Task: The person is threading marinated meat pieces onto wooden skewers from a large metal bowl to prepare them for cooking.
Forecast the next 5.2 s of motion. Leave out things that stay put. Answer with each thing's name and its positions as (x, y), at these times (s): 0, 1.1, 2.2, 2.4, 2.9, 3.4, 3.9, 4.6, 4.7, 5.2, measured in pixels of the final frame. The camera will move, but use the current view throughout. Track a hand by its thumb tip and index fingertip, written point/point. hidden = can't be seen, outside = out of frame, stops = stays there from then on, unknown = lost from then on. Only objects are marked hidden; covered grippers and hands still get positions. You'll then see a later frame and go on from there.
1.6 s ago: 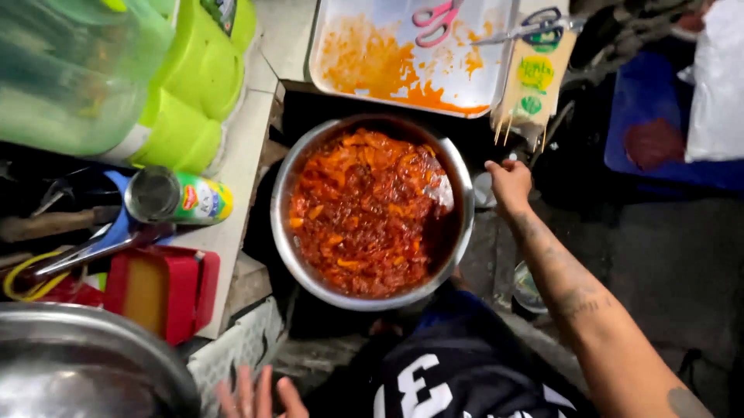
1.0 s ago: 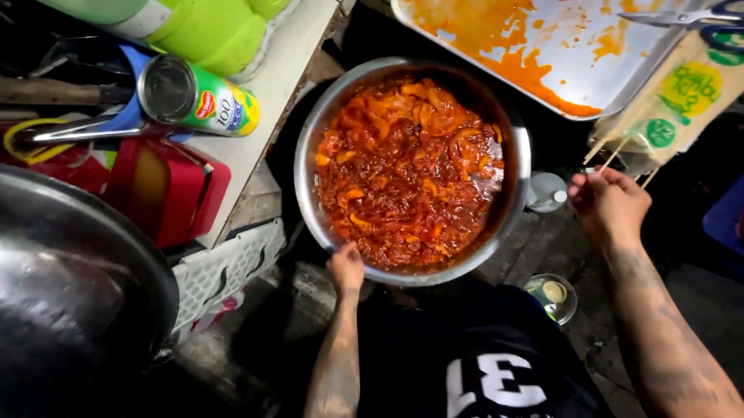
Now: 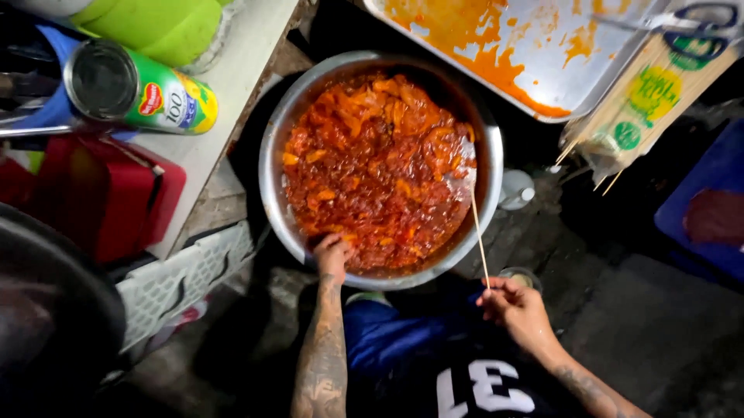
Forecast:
wooden skewer: (479, 238) (475, 224) (462, 230) (471, 234) (430, 264) (418, 267) (420, 267) (413, 272) stops
small orange meat chunk: hidden hidden hidden hidden (390, 226) (380, 225) (389, 228) (389, 239) (387, 244) (396, 251)
left hand: (347, 243)/(344, 234) (416, 236)/(416, 239) (427, 245)/(431, 247) (429, 236)/(436, 237) (386, 224)/(389, 209) (375, 225)/(371, 218) (385, 228)/(380, 224) (382, 236)/(376, 235) (375, 234)/(374, 233) (390, 241)/(392, 238)
right hand: (486, 291)/(483, 284) (483, 270)/(482, 263) (477, 278)/(473, 274) (476, 279)/(471, 267) (461, 298)/(467, 312) (450, 296)/(446, 310) (447, 298)/(436, 285) (439, 295)/(428, 287) (440, 296)/(431, 288) (443, 304)/(434, 297)

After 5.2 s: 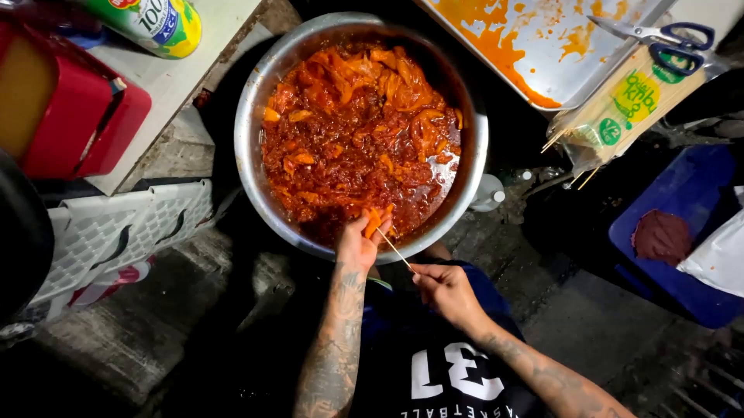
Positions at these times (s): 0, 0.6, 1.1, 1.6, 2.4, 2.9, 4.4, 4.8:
wooden skewer: (392, 246) (399, 229) (434, 191) (436, 197) (433, 186) (415, 192) (389, 220) (391, 222)
small orange meat chunk: (372, 223) (388, 219) (445, 211) (447, 215) (444, 206) (431, 215) (406, 237) (405, 238)
red marinated meat strip: hidden hidden hidden (368, 198) (353, 171) (324, 209) (360, 191) (368, 200)
left hand: (367, 212)/(370, 210) (384, 209)/(389, 206) (388, 203)/(383, 194) (384, 193)/(375, 193) (356, 178)/(349, 166) (336, 215)/(327, 208) (358, 187)/(352, 184) (368, 192)/(358, 193)
right hand: (415, 277)/(407, 270) (414, 245)/(409, 250) (446, 221)/(445, 226) (448, 224)/(445, 226) (446, 216)/(443, 219) (434, 224)/(433, 227) (414, 251)/(408, 249) (413, 251)/(407, 251)

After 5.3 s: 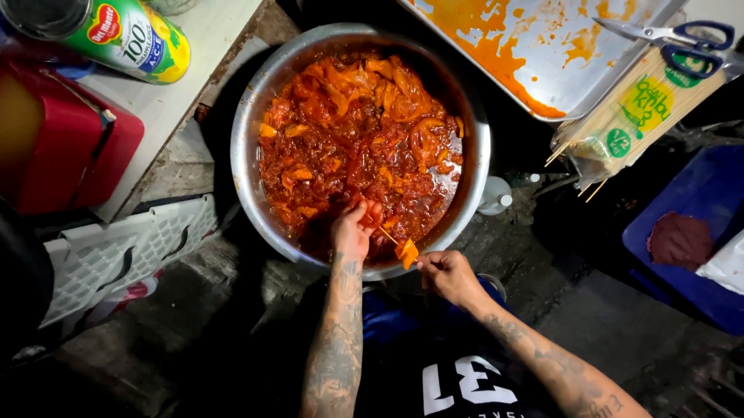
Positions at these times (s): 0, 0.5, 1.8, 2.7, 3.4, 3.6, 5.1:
small orange meat chunk: (407, 252) (407, 261) (404, 252) (411, 260) (409, 251) (423, 249) (405, 247)
red marinated meat strip: (370, 215) (371, 215) (373, 212) (379, 221) (382, 218) (387, 217) (386, 225)
left hand: (363, 202)/(360, 199) (366, 206)/(361, 202) (360, 195)/(363, 196) (376, 195)/(373, 198) (369, 195)/(373, 199) (370, 188)/(372, 190) (400, 218)/(391, 215)
right hand: (415, 264)/(411, 270) (418, 271)/(412, 279) (415, 262)/(408, 266) (420, 272)/(414, 272) (418, 264)/(413, 262) (433, 262)/(428, 262) (412, 258)/(409, 257)

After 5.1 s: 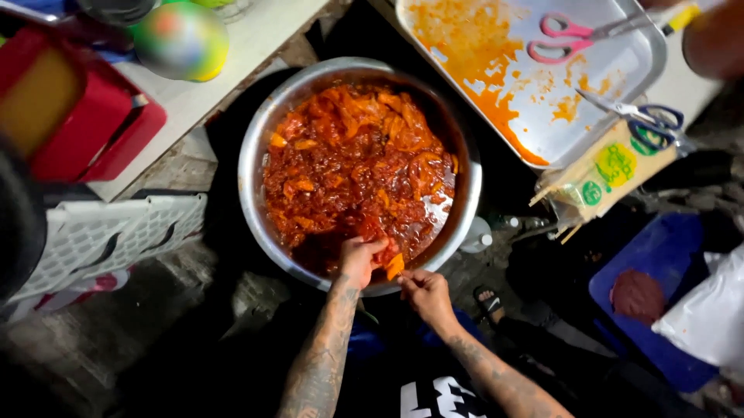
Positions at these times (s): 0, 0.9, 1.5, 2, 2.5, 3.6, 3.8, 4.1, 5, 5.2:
small orange meat chunk: (394, 266) (411, 262) (385, 275) (388, 270) (392, 276) (400, 268) (403, 270) (400, 273) stops
left hand: (392, 238)/(384, 235) (351, 204)/(361, 196) (354, 213)/(359, 207) (342, 213)/(354, 210) (362, 225)/(367, 220) (368, 214)/(364, 218) (356, 203)/(364, 208) (368, 213)/(368, 216) (379, 228)/(373, 220) (392, 228)/(382, 223)
right hand: (399, 278)/(396, 277) (421, 272)/(414, 275) (393, 288)/(388, 293) (396, 280)/(388, 284) (399, 285)/(392, 293) (407, 279)/(403, 280) (411, 280)/(405, 281) (410, 283)/(402, 285) (397, 281)/(392, 283) (400, 281)/(396, 280)

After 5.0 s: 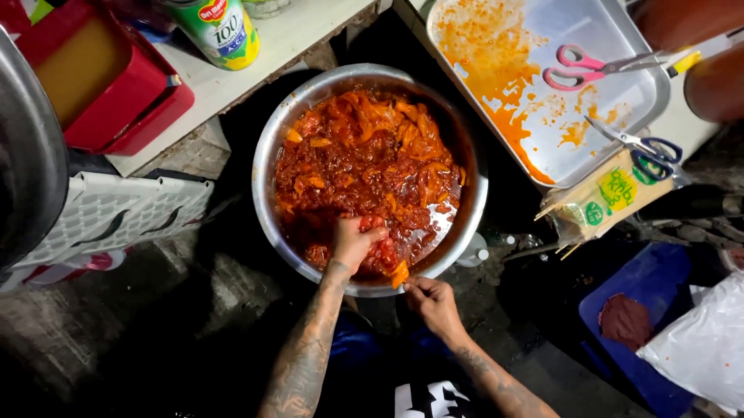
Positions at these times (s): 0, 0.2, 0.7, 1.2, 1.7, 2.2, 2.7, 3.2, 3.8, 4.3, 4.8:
wooden skewer: (391, 262) (393, 261) (398, 257) (397, 257) (393, 259) (397, 250) (405, 251) (401, 258) (394, 259) (391, 260) (369, 254)
small orange meat chunk: (399, 274) (401, 274) (405, 265) (402, 264) (401, 267) (409, 264) (417, 265) (412, 272) (407, 272) (404, 273) (375, 257)
red marinated meat strip: (380, 247) (383, 248) (390, 244) (389, 241) (388, 243) (384, 235) (391, 235) (388, 242) (382, 239) (381, 245) (361, 240)
left hand: (391, 230)/(385, 222) (404, 231)/(393, 225) (405, 236)/(403, 227) (402, 243)/(402, 237) (410, 254)/(403, 247) (367, 207)/(377, 207) (367, 205)/(379, 203) (375, 213)/(384, 213) (367, 206)/(371, 205) (376, 212)/(383, 216) (354, 225)/(353, 223)
right hand: (403, 284)/(398, 286) (406, 284)/(401, 283) (412, 276)/(404, 274) (407, 279)/(403, 270) (403, 272)/(404, 287) (414, 273)/(412, 281) (422, 276)/(420, 286) (419, 280)/(416, 290) (414, 280)/(409, 292) (413, 283)/(408, 287) (549, 229)/(542, 233)

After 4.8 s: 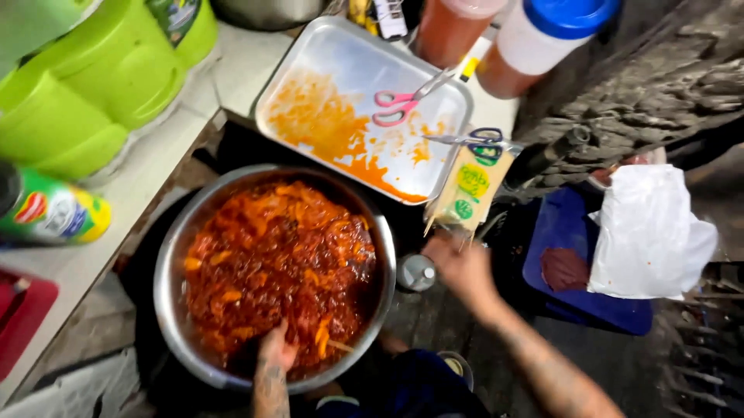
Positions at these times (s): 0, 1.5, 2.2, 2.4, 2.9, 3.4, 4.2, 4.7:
wooden skewer: (315, 337) (278, 394) (237, 390) (274, 337) (286, 322) (305, 335) (313, 354) (319, 357)
small orange meat chunk: (322, 337) (276, 393) (235, 394) (277, 337) (288, 323) (317, 339) (319, 358) (324, 360)
red marinated meat strip: (301, 327) (272, 342) (231, 344) (245, 315) (258, 312) (275, 323) (284, 334) (289, 332)
dark blue-handled scissors: (468, 140) (315, 348) (357, 316) (422, 235) (447, 177) (451, 194) stops
left hand: (286, 318)/(287, 315) (272, 301)/(271, 299) (246, 308)/(239, 295) (229, 285)/(223, 276) (239, 298)/(232, 292) (233, 294)/(245, 287) (288, 323)/(277, 307) (307, 335)/(303, 327)
right hand: (433, 244)/(431, 250) (327, 377)/(304, 369) (352, 332)/(360, 340) (410, 250)/(424, 247) (453, 202)/(463, 183) (344, 354)/(338, 351) (343, 373)/(337, 365) (347, 380)/(339, 375)

